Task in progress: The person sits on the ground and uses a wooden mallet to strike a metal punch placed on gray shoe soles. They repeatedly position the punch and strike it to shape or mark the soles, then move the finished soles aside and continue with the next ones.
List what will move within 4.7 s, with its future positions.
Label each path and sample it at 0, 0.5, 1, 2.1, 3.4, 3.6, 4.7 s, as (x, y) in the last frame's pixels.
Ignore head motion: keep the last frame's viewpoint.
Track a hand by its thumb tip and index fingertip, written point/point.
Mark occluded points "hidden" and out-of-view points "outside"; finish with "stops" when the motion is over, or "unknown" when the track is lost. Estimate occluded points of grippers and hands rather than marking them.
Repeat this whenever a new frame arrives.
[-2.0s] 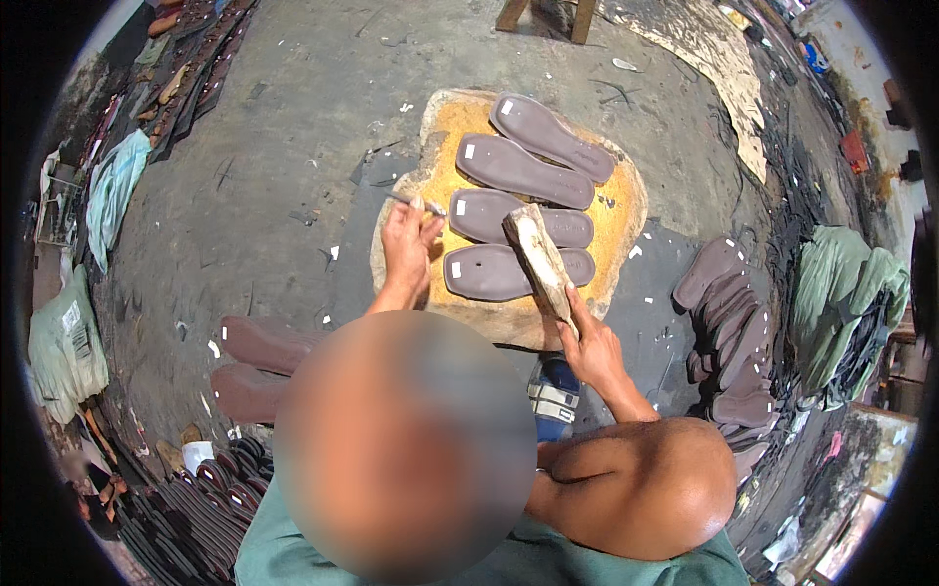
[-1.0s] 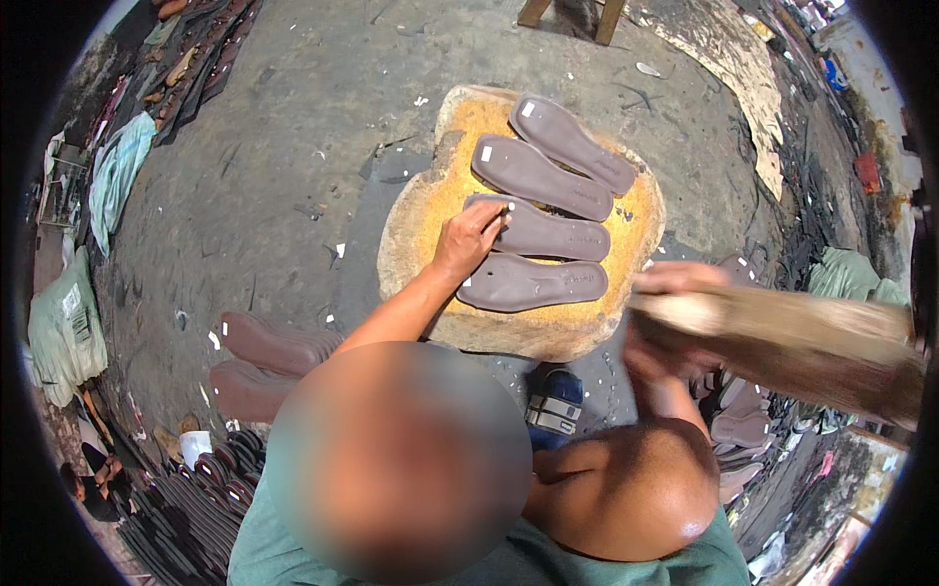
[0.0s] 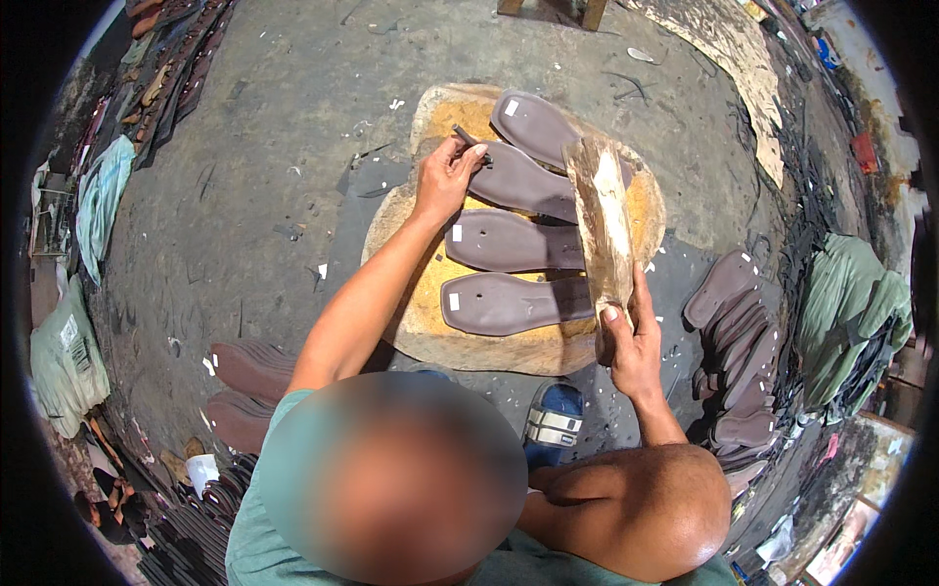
wooden mallet: (603, 234) (796, 280) (555, 237) (792, 206) (650, 209) (687, 205) (644, 202)
metal punch: (471, 144) (492, 152) (441, 131) (538, 103) (516, 87) (570, 115) (595, 126)
left hand: (480, 147)/(480, 148) (497, 165)/(493, 151) (460, 129)/(463, 131) (538, 115)/(531, 106) (529, 96)/(522, 101) (576, 125)/(567, 124) (593, 140)/(589, 129)
right hand: (610, 309)/(633, 264) (663, 274)/(664, 211) (573, 304)/(590, 259) (693, 199)/(706, 153) (641, 268)/(668, 237) (669, 261)/(699, 235) (630, 268)/(660, 234)

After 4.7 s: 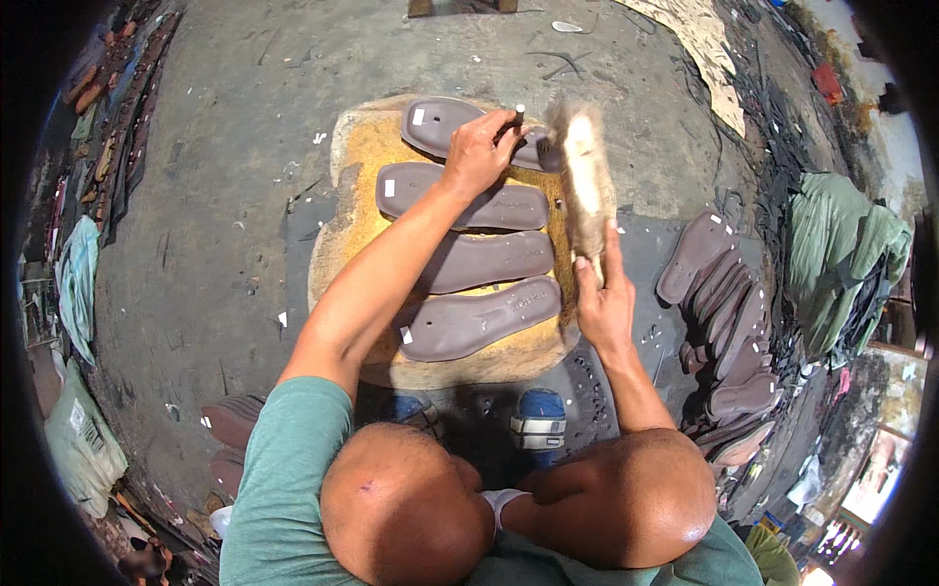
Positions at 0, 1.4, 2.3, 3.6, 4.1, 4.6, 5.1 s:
wooden mallet: (584, 188) (738, 269) (605, 194) (567, 235) (607, 211) (640, 176) (725, 206)
metal punch: (518, 116) (530, 150) (482, 165) (486, 173) (500, 187) (501, 192) (520, 196)
left hand: (519, 132)/(513, 121) (517, 166)/(512, 151) (492, 175)/(486, 177) (492, 168)/(491, 172) (510, 204)/(498, 200) (513, 206)/(499, 202) (517, 213)/(506, 202)
right hand: (580, 262)/(608, 219) (601, 266)/(633, 214) (600, 269)/(630, 227) (579, 298)/(604, 255) (603, 282)/(631, 241) (623, 285)/(667, 227) (662, 314)/(714, 250)

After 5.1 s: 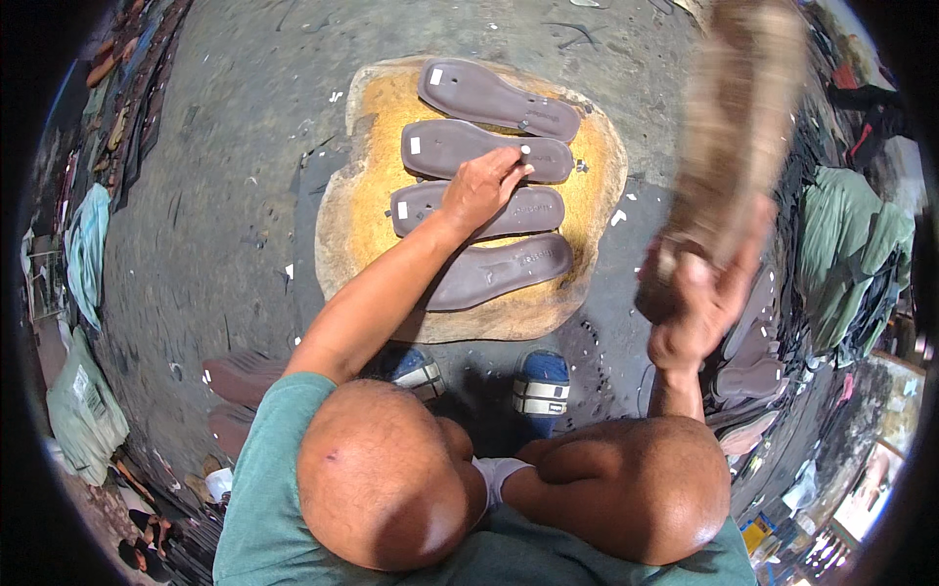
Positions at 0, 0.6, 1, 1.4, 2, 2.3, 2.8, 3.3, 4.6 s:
wooden mallet: (726, 154) (554, 203) (588, 184) (586, 177) (730, 256) (550, 218) (588, 201) (794, 224) (577, 230)
metal punch: (524, 154) (501, 146) (487, 166) (492, 164) (521, 183) (505, 180) (495, 194) (506, 201) (491, 213)
left hand: (521, 170)/(510, 160) (510, 157)/(506, 154) (496, 178)/(493, 181) (506, 179)/(494, 184) (504, 201)/(494, 189) (504, 182)/(497, 180) (504, 208)/(493, 210) (513, 219)/(504, 211) (505, 228)/(496, 228)
right hand: (664, 260)/(717, 199) (573, 269)/(590, 224) (590, 256)/(615, 217) (593, 256)/(619, 211) (619, 301)/(624, 244) (570, 284)/(586, 239) (590, 273)/(614, 231) (677, 324)/(722, 234) (590, 303)/(613, 256)

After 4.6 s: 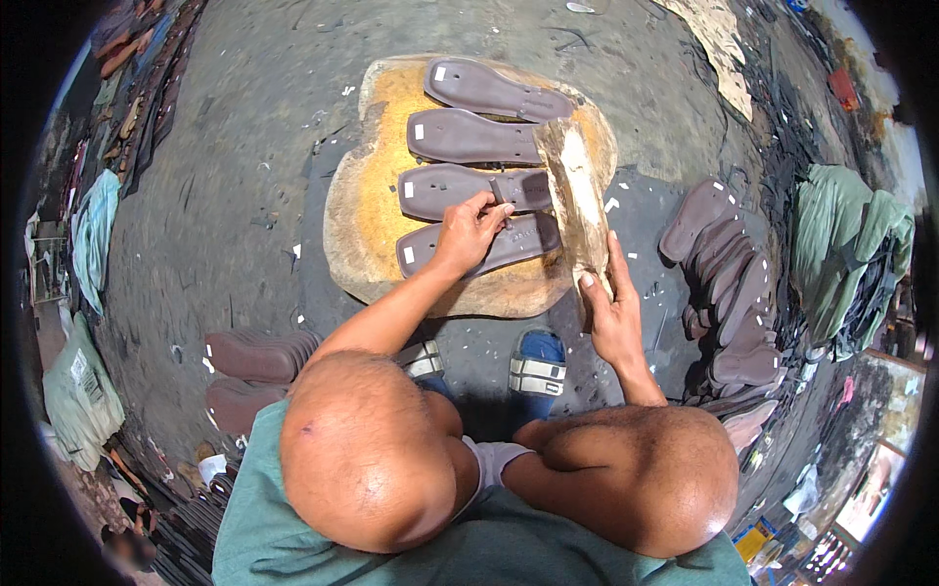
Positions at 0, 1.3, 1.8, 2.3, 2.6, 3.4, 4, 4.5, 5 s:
wooden mallet: (575, 205) (552, 241) (586, 216) (831, 364) (577, 235) (613, 312) stops
metal punch: (497, 196) (486, 195) (515, 220) (527, 235) (526, 238) (465, 342) (469, 343) (464, 344) (464, 349)
gray shoe sole: (477, 139) (477, 139) (477, 139) (477, 139) (477, 139) (477, 139) (477, 139) (453, 113) hidden
gray shoe sole: (472, 189) (472, 189) (472, 189) (472, 189) (472, 189) (472, 189) (449, 178) hidden hidden
gray shoe sole: (487, 245) (487, 245) (487, 245) (487, 245) (487, 245) (464, 259) (453, 165) (459, 143) (484, 83)
left hand: (510, 210)/(502, 211) (490, 195)/(492, 201) (521, 237)/(510, 238) (523, 249)/(515, 238) (523, 251)/(518, 240) (475, 355)/(467, 346) (474, 356)/(468, 347) (469, 357)/(461, 351) (462, 353)/(453, 350)
right hand: (588, 277)/(611, 235) (572, 309)/(590, 268) (596, 287)/(620, 241) (724, 374)/(727, 285) (588, 317)/(614, 270) (514, 282)/(500, 237) (504, 202)/(467, 162) (514, 164)/(475, 126) (525, 138)/(516, 73)

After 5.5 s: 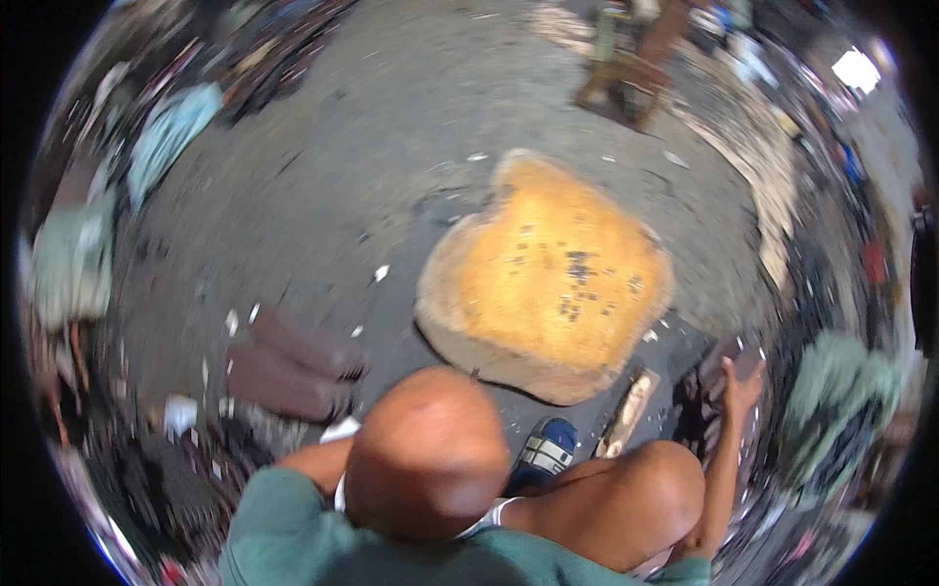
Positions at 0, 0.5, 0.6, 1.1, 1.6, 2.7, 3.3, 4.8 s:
metal punch: (386, 415) (265, 398) (278, 402) (287, 396) (393, 329) (530, 355) (550, 347) (501, 306)
gray shoe sole: (729, 366) (720, 349) stops
gray shoe sole: (304, 344) (304, 344) (296, 341) (315, 323) (554, 291) (558, 294) (607, 234) (598, 231)
gray shoe sole: hidden hidden hidden hidden (545, 295) (569, 301) (614, 244) (568, 253)
gray shoe sole: hidden hidden hidden hidden (541, 310) (537, 323) (545, 337) (545, 337)
left hand: (479, 388)/(474, 383) (268, 395)/(277, 398) (282, 403)/(285, 397) (280, 395)/(292, 393) (400, 334)/(399, 332) (538, 357)/(536, 359) (557, 344)/(553, 354) (508, 311)/(507, 315)
right hand: (720, 360)/(758, 355) (350, 332)/(371, 291) (310, 346)/(338, 316) (323, 352)/(344, 315) (560, 335)/(575, 279) (561, 331)/(551, 276) (586, 272)/(590, 228) (595, 462)/(618, 459)

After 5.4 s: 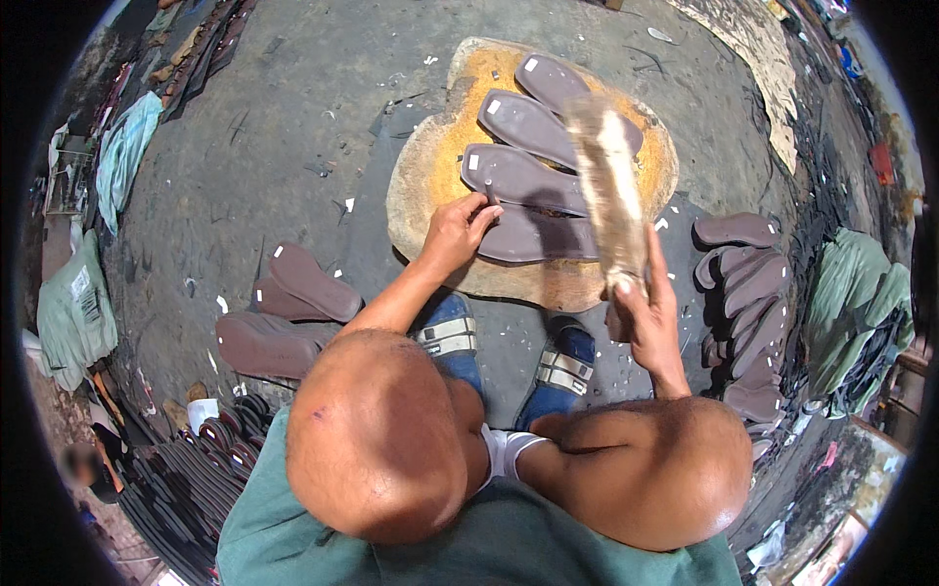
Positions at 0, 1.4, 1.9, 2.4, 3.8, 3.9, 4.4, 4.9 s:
wooden mallet: (607, 205) (578, 203) (668, 105) (570, 178) (580, 178) (577, 178) (647, 130) (577, 68)
metal punch: (489, 195) (483, 138) (502, 155) (499, 154) (511, 104) (490, 95) (535, 63) (537, 71)
left hand: (498, 212)/(490, 211) (490, 146)/(489, 152) (503, 166)/(496, 155) (502, 164)/(497, 158) (514, 112)/(509, 109) (491, 88)/(491, 95) (545, 68)/(541, 70) (550, 87)/(546, 78)
right hand: (621, 281)/(644, 229) (590, 277)/(612, 230) (662, 220)/(680, 160) (579, 243)/(602, 199) (590, 238)/(611, 198) (591, 245)/(609, 204) (643, 203)/(672, 169) (590, 143)/(609, 117)

